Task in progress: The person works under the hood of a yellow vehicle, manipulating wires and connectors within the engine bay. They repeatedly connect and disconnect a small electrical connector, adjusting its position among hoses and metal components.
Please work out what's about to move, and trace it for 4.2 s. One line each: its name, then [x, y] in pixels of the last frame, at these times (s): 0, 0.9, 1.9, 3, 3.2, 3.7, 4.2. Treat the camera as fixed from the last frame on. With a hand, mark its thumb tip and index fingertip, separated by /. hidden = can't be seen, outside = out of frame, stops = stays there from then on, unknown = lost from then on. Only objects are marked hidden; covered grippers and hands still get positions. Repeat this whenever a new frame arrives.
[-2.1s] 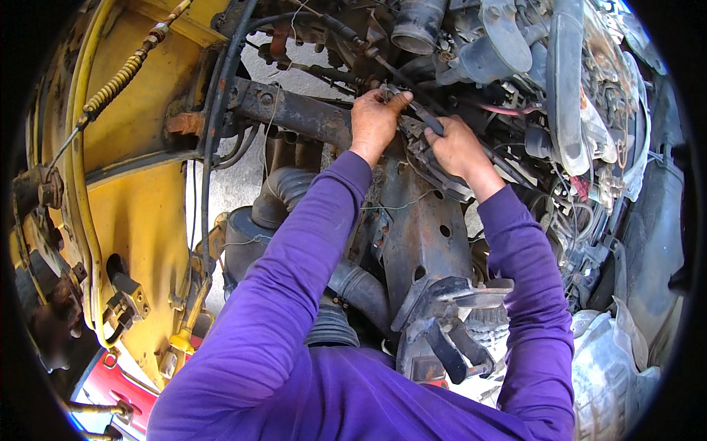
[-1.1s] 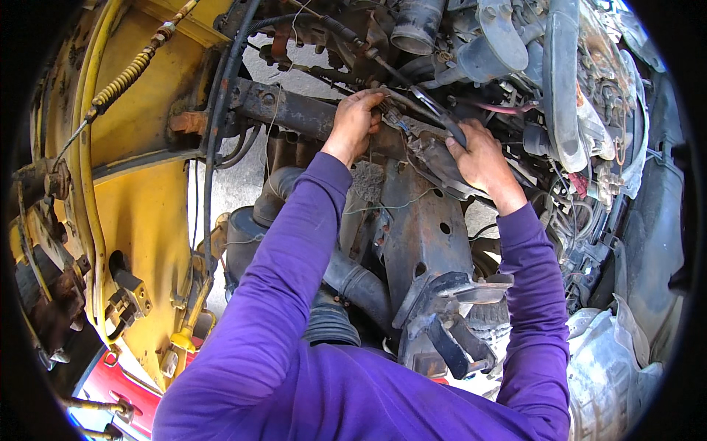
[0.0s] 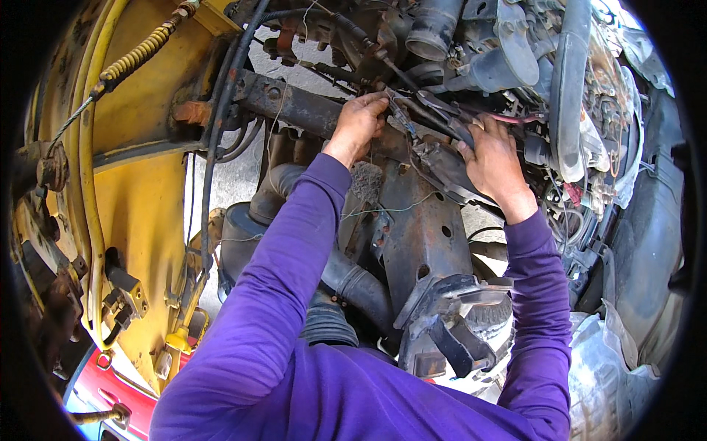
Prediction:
left hand: [386, 104]/[390, 95] [382, 104]/[379, 99] [380, 105]/[383, 104] [396, 104]/[390, 96] [403, 101]/[402, 97] [405, 100]/[403, 93] [407, 103]/[405, 99]
right hand: [465, 145]/[472, 128] [464, 150]/[470, 131] [467, 155]/[474, 136] [466, 153]/[473, 133] [465, 151]/[470, 129] [457, 146]/[460, 123] [439, 145]/[438, 140]

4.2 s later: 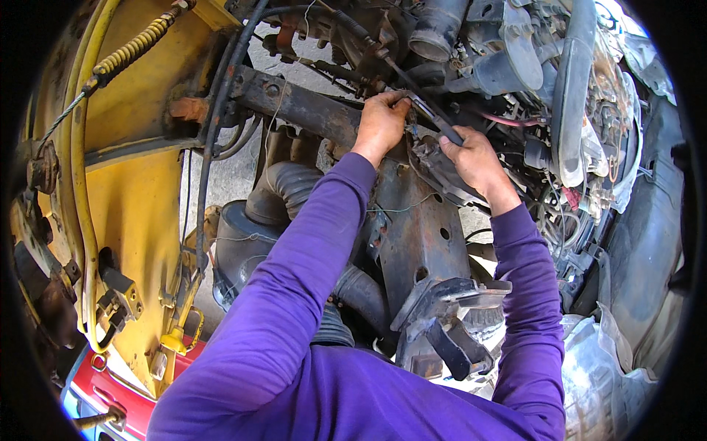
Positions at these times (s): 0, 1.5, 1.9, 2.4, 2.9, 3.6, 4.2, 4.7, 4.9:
dark-handled pliers: [437, 120] [437, 105] [438, 103] [436, 106] [437, 106] [440, 121] [459, 117] [519, 295] [476, 333]
small electrical connector with wire bundle: [411, 122] [410, 126] [415, 128] [410, 126] [413, 127] [417, 131] [411, 123] [398, 113] [398, 113]
thin pale green wire: [391, 211] [391, 211] [391, 211] [391, 211] [391, 211] [391, 211] [393, 209] [367, 221] [356, 259]
left hand: [408, 102]/[405, 98] [424, 99]/[420, 101] [426, 100]/[410, 99] [427, 103]/[422, 102] [430, 102]/[419, 101] [431, 104]/[407, 112] [413, 96]/[405, 102] [338, 95]/[342, 96] [328, 154]/[325, 139]
right hand: [439, 145]/[438, 140] [465, 125]/[463, 116] [466, 124]/[464, 113] [460, 129]/[462, 118] [463, 131]/[463, 121] [443, 138]/[447, 135] [456, 139]/[460, 135] [503, 306]/[513, 295] [460, 344]/[470, 340]

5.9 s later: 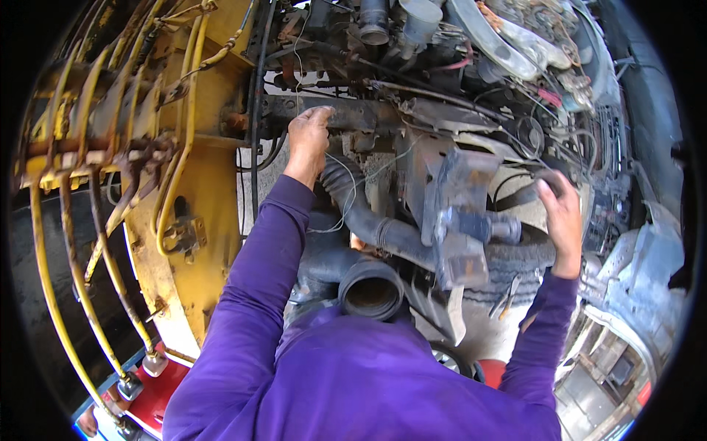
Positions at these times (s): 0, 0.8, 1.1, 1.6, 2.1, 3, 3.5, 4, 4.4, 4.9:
thin pale green wire: [356, 184] [363, 167] [362, 167] [364, 167] stops
left hand: [328, 109]/[332, 112] [355, 74]/[357, 75] [366, 79]/[369, 82] [364, 79]/[366, 82] [367, 82]/[368, 87] [371, 80]/[375, 83] [375, 79]/[377, 83] [377, 81]/[378, 85] stops
right hand: [540, 182]/[537, 181] [376, 82]/[380, 82] [377, 83]/[381, 82] [376, 85]/[380, 82] [378, 77]/[382, 76] [378, 81]/[380, 78] [381, 79]/[383, 78] [379, 81]/[373, 75] stops

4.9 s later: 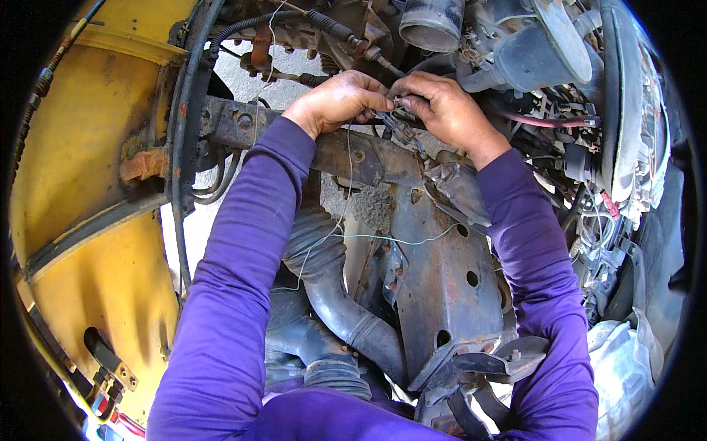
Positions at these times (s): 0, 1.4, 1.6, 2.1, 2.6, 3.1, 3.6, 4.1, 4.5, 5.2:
thin pale green wire: [353, 236] [353, 237] [354, 232] [350, 232] [353, 231] [369, 233] [367, 229] [358, 230] [352, 230] [350, 229]
left hand: [394, 106]/[390, 111] [393, 108]/[391, 108] [393, 102]/[391, 101] [381, 98]/[387, 95] [358, 72]/[352, 66] [391, 107]/[375, 106] [391, 114]/[389, 104] [389, 117]/[386, 109] [388, 111]/[380, 104] [383, 110]/[377, 104]
right hand: [403, 101]/[396, 90] [404, 103]/[401, 92] [398, 97]/[400, 93] [405, 107]/[404, 110] [411, 105]/[416, 114] [409, 104]/[409, 115] [402, 100]/[413, 113] [413, 109]/[412, 113] [407, 118]/[400, 111] [402, 111]/[393, 109]

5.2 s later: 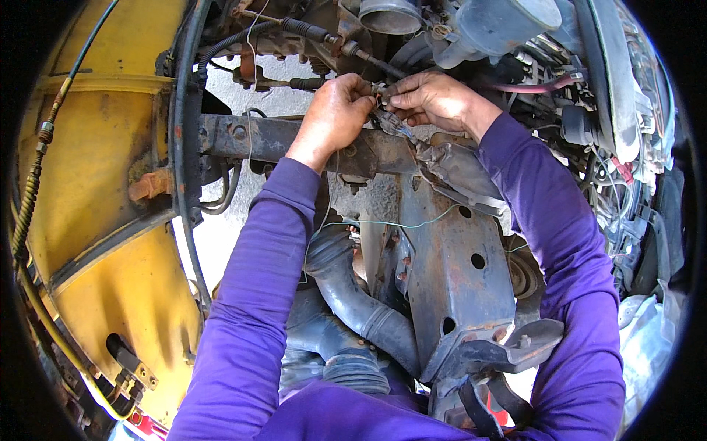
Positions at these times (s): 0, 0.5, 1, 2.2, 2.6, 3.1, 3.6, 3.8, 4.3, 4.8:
small electrical connector with wire bundle: [389, 119] [389, 120] [389, 120] [390, 120] [382, 118] [369, 119] stops
thin pale green wire: [356, 223] [357, 223] [357, 223] [357, 224] [378, 225] [357, 221] [349, 219] stops
left hand: [372, 102]/[366, 97] [375, 101]/[370, 97] [375, 99]/[371, 96] [375, 101]/[373, 97] [365, 103]/[363, 103] [354, 98]/[354, 94] stops
right hand: [391, 100]/[384, 100] [380, 98]/[376, 102] [380, 99]/[381, 102] [382, 98]/[383, 103] [373, 101]/[379, 107] [363, 98]/[363, 102] [361, 99]/[361, 101] [361, 98]/[363, 102] [360, 98]/[361, 101] [364, 99]/[363, 91]

